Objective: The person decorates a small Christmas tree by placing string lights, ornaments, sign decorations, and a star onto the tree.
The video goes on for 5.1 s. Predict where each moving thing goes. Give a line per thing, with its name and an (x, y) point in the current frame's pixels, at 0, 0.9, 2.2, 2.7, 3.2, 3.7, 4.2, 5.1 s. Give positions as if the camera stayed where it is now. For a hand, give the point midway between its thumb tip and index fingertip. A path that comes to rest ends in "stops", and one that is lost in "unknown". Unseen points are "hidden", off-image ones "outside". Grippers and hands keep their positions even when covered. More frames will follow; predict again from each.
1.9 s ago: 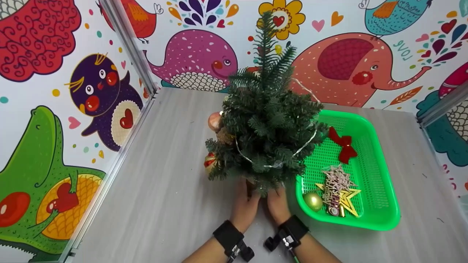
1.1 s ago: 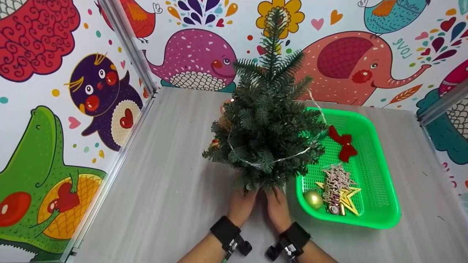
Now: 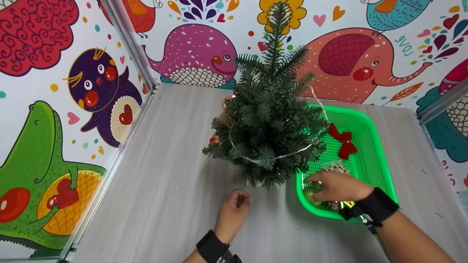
gold ball ornament: (313, 193) (312, 187) (285, 236) (281, 227) (276, 215) (281, 199) (280, 205) (276, 198)
left hand: (250, 201) (251, 203) (269, 208) (273, 218) (281, 202) (279, 177) (280, 188) unknown
right hand: (307, 195) (310, 197) (272, 245) (265, 231) unknown

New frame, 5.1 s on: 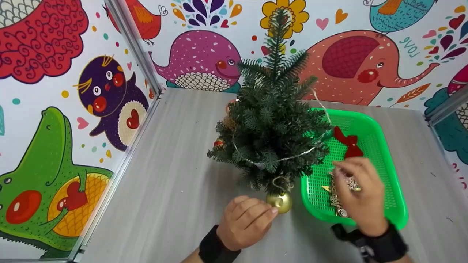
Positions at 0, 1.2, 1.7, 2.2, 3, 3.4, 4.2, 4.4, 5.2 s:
green glitter ball ornament: hidden hidden hidden hidden (330, 230) (296, 242) (259, 248) (254, 246) (239, 199)
right hand: (335, 169) (329, 147) (334, 154) (325, 138) (319, 236) (289, 248) (268, 238) (262, 236) (246, 198)

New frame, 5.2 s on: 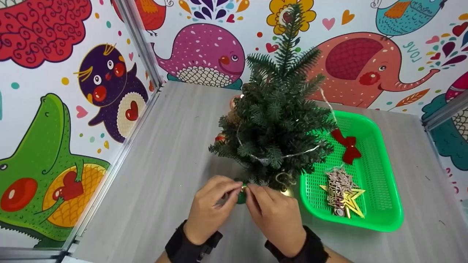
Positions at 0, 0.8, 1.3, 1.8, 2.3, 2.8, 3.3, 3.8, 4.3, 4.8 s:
pink glitter star ornament: (339, 180) (339, 180) (339, 180) (339, 180) (339, 180) (339, 180) (339, 180) (336, 177) (338, 169) (344, 161)
left hand: (240, 191) (240, 180) (245, 177) (243, 183) (243, 184) (234, 190) (233, 204) (238, 207) (239, 208) (245, 209)
right hand: (248, 193) (249, 186) (252, 186) (249, 190) (250, 192) (280, 202) (340, 166) (332, 178) (335, 173) (337, 167)

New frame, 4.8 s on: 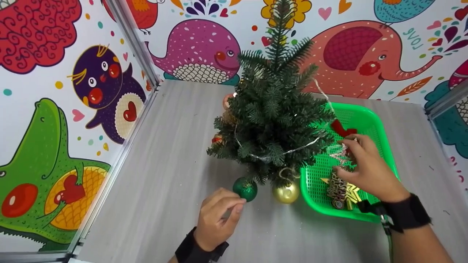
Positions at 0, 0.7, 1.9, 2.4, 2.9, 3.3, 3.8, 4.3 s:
pink glitter star ornament: (344, 155) (307, 223) hidden hidden (274, 198) (272, 186) stops
left hand: (243, 207) (297, 214) (299, 232) (286, 203) (280, 146) (272, 112) (264, 112) (264, 121)
right hand: (338, 161) (294, 218) (287, 231) (296, 198) (290, 137) (282, 102) (279, 110) (278, 119)

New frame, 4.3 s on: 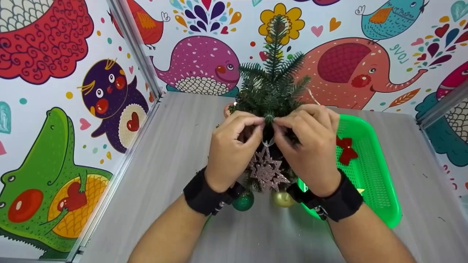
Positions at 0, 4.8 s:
pink glitter star ornament: (267, 172) (245, 97)
left hand: (262, 126) (251, 186)
right hand: (275, 124) (271, 183)

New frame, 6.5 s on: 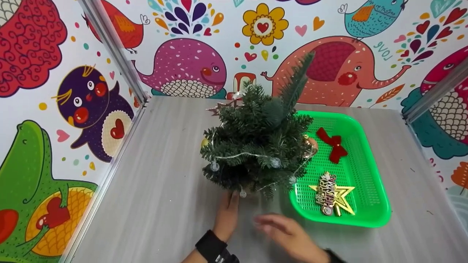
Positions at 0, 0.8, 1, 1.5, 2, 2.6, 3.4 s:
left hand: (236, 194) (238, 205) (239, 205) (239, 205) (239, 205) (239, 205) (254, 214)

